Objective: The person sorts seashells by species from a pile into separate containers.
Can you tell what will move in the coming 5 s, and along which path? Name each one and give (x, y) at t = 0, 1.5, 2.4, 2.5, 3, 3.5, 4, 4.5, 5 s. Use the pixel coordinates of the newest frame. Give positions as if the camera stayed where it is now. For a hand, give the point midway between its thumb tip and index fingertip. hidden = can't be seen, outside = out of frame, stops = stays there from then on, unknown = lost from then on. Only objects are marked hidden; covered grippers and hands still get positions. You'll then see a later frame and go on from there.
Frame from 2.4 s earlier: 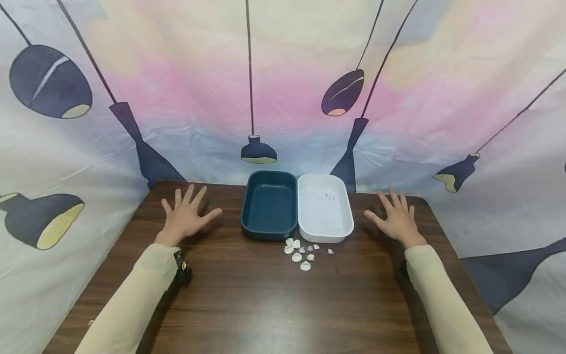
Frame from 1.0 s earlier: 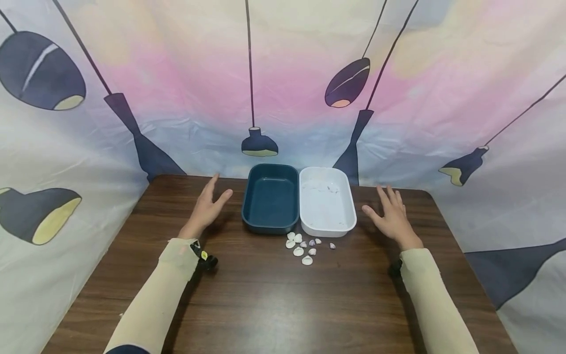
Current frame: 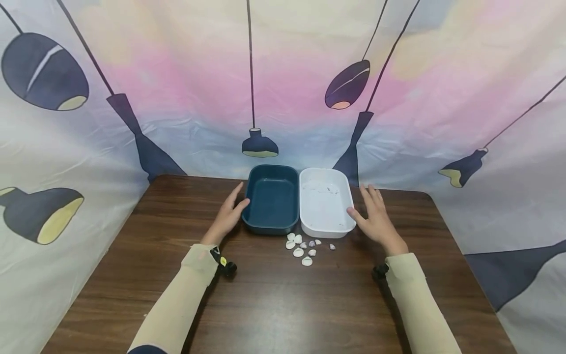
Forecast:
white clam shell: (307, 262) (307, 262) (306, 262) (307, 262) (306, 262) (305, 262) (298, 250) (290, 236) (283, 223)

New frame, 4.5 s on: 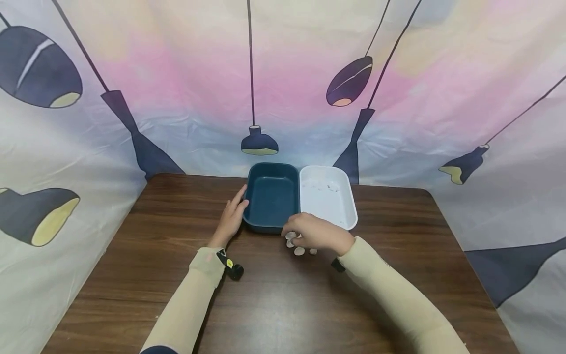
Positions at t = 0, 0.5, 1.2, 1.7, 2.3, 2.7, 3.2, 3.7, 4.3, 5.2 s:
white clam shell: (291, 235) (284, 221) (275, 209) (266, 209) (266, 200) (265, 195) stops
right hand: (280, 240) (271, 224) (263, 215) (256, 213) (255, 201) (261, 201) (272, 206) (274, 212) (284, 223) (287, 249)

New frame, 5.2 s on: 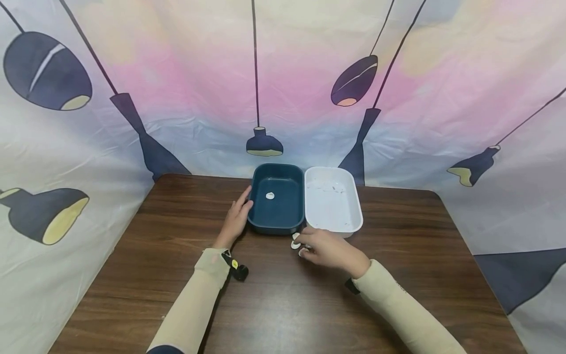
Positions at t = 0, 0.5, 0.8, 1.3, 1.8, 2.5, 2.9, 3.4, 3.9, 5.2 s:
white clam shell: (302, 252) (303, 252) (303, 253) (304, 255) (304, 256) (301, 252) (297, 247) (290, 240) (289, 231) (283, 209)
right hand: (291, 250) (294, 256) (293, 257) (294, 259) (293, 260) (291, 256) (287, 250) (279, 247) (277, 237) (270, 215)

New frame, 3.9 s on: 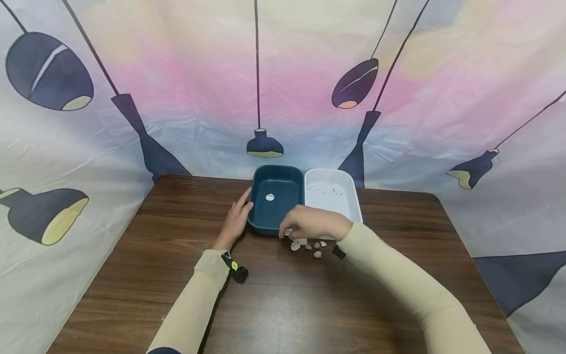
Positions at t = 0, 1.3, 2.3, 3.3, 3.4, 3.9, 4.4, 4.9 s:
white clam shell: (289, 232) (283, 211) (283, 199) stops
right hand: (277, 238) (271, 216) (275, 201) (277, 200) (277, 202) (280, 209) (282, 219) (283, 238)

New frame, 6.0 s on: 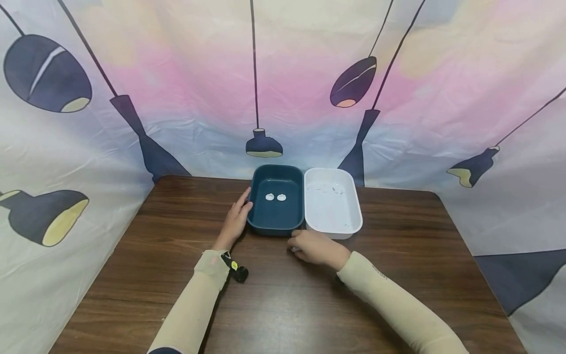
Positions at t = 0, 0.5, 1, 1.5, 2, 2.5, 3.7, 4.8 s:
white clam shell: (295, 249) (294, 252) (294, 254) (293, 250) (290, 239) (286, 231) (289, 204) (291, 200)
right hand: (285, 253) (284, 256) (283, 258) (281, 254) (278, 244) (274, 236) (277, 209) (280, 205)

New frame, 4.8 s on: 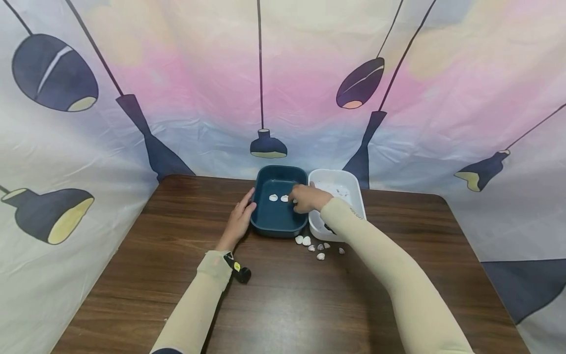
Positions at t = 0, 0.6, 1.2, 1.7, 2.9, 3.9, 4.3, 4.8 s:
right hand: (284, 206) (286, 204) (289, 214) (293, 238) (297, 252) stops

